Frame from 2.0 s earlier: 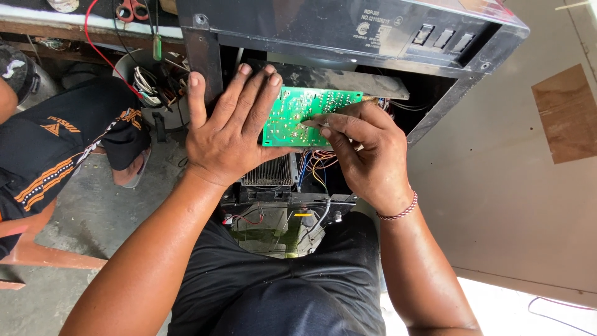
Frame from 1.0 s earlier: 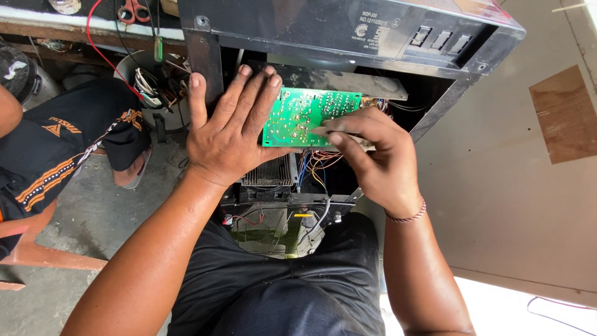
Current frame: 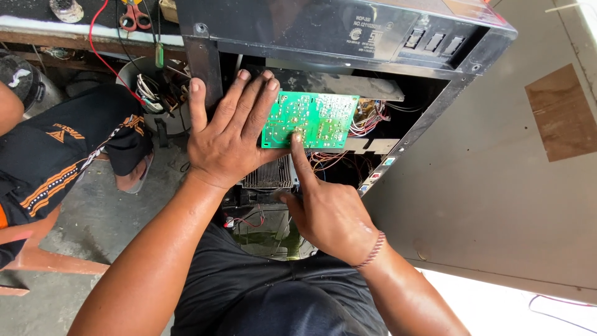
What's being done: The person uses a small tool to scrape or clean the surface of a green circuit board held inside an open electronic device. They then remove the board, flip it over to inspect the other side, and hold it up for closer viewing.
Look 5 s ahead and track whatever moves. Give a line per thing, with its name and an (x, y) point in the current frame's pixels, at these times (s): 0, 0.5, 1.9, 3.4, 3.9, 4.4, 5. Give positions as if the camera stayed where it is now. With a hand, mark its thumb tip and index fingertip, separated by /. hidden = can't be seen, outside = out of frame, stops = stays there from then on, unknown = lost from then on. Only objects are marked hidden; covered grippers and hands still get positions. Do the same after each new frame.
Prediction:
small metal blade: (293, 195) (300, 190) (313, 210) (336, 149) (335, 146) stops
left hand: (299, 139)/(274, 83) (305, 152)/(273, 84) stops
right hand: (285, 198)/(299, 137) (291, 188)/(317, 128) (322, 199)/(332, 157) (334, 158)/(342, 154) (332, 153)/(338, 147) stops

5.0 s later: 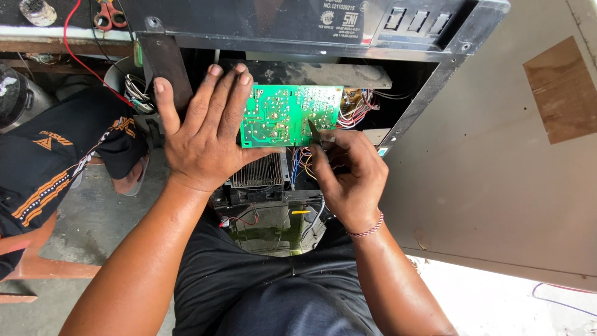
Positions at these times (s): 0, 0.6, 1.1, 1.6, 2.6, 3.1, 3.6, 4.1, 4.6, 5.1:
green and yellow circuit board: (290, 117) (291, 117) (291, 117) (290, 120) (275, 122) (279, 122) (291, 121) (308, 149) (318, 200) (330, 206)
small metal blade: (319, 139) (316, 152) (316, 187) (338, 192) outside outside stops
left hand: (289, 150)/(246, 77) (288, 151)/(245, 77) (290, 151)/(247, 76) (287, 146)/(251, 83) (264, 150)/(232, 85) (272, 148)/(235, 93) (285, 153)/(254, 90) (267, 162)/(297, 173) (284, 199)/(303, 198) (312, 233)/(325, 218)
right hand: (315, 147)/(322, 139) (312, 158)/(318, 150) (308, 194)/(308, 186) (335, 190)/(337, 167) outside outside (376, 179)/(379, 141) (341, 159)/(348, 135) (349, 179)/(358, 165) (354, 182)/(356, 166)

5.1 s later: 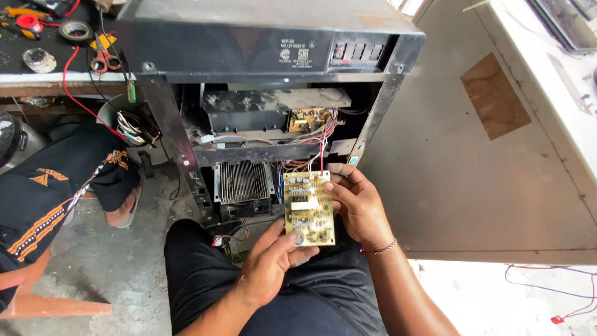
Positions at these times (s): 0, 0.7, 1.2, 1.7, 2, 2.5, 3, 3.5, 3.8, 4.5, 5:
green and yellow circuit board: (309, 208) (287, 194) (284, 194) (292, 200) (291, 200) (290, 200) (292, 200) (301, 209) stops
left hand: (294, 234)/(306, 220) (279, 224)/(277, 202) (270, 221)/(271, 201) (274, 229)/(281, 216) (278, 230)/(280, 214) (280, 233)/(280, 213) (282, 233)/(282, 213) (280, 235)/(290, 225) (279, 235)/(290, 226) (277, 231)/(290, 227) (276, 229)/(292, 225)
right hand: (328, 185)/(330, 170) (289, 255)/(287, 235) (304, 256)/(302, 249) (306, 246)/(303, 243) (305, 245)/(303, 243) (305, 246)/(302, 243) (305, 245)/(302, 243) (330, 229)/(317, 225) (328, 245)/(317, 232) (319, 250)/(316, 230) (314, 251)/(316, 233)

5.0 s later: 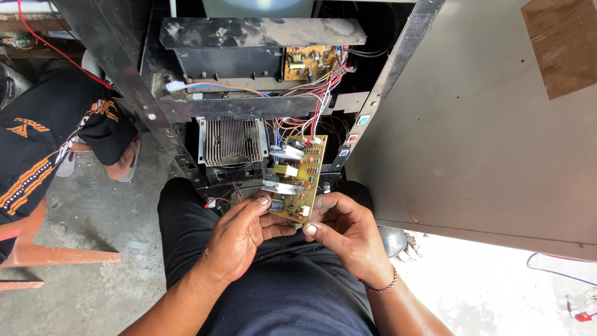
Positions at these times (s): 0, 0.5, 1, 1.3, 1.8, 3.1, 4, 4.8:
green and yellow circuit board: (297, 177) (296, 177) (293, 172) (292, 172) (299, 174) (310, 176) (314, 177) (317, 177)
left hand: (265, 200)/(285, 196) (265, 201)/(283, 199) (276, 209)/(281, 185) (287, 215)/(279, 187) (294, 218)/(289, 189) (280, 153)/(286, 145) (283, 163)/(287, 147) (287, 155)/(288, 146)
right hand: (307, 229)/(311, 208) (308, 228)/(310, 207) (315, 215)/(310, 196) (314, 210)/(307, 180) (315, 198)/(312, 179) (324, 195)/(324, 171) (330, 195)/(328, 171) (331, 196)/(329, 171)

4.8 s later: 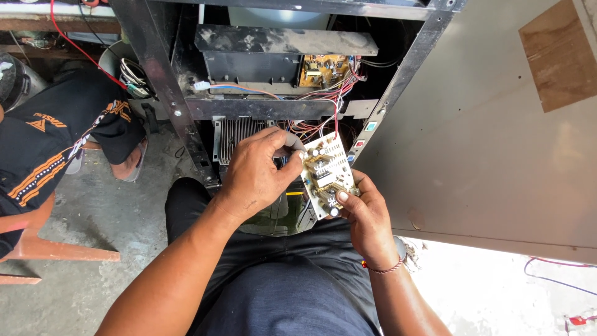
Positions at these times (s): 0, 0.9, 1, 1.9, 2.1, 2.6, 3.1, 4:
green and yellow circuit board: (327, 176) (318, 173) (318, 174) (315, 172) stops
left hand: (301, 153)/(302, 145) (291, 168)/(295, 150) (293, 173)/(297, 156) (299, 173)/(294, 160) (297, 170)/(293, 158) (291, 168)/(289, 155) (285, 172)/(292, 158) (286, 174)/(287, 154)
right hand: (340, 195)/(337, 173) (332, 191)/(329, 171) (333, 192)/(328, 171) (325, 195)/(327, 172) (323, 199)/(325, 172) (319, 200)/(322, 173) (325, 199)/(324, 173) (326, 200)/(324, 172)

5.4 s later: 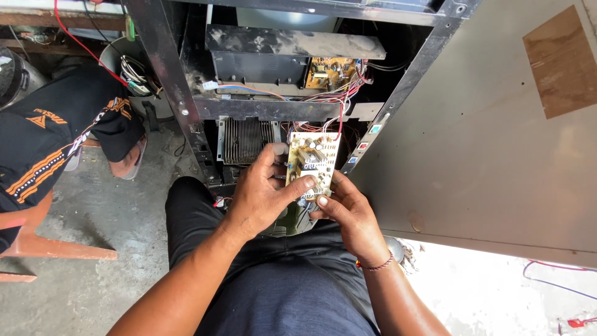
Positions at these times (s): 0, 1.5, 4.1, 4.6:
green and yellow circuit board: (311, 169) (287, 154) (276, 140) (278, 138)
left hand: (316, 184)/(298, 155) (303, 163)/(279, 133) (288, 150)/(263, 129) (290, 150)/(266, 125)
right hand: (318, 198)/(321, 167) (308, 207)/(313, 175) unknown

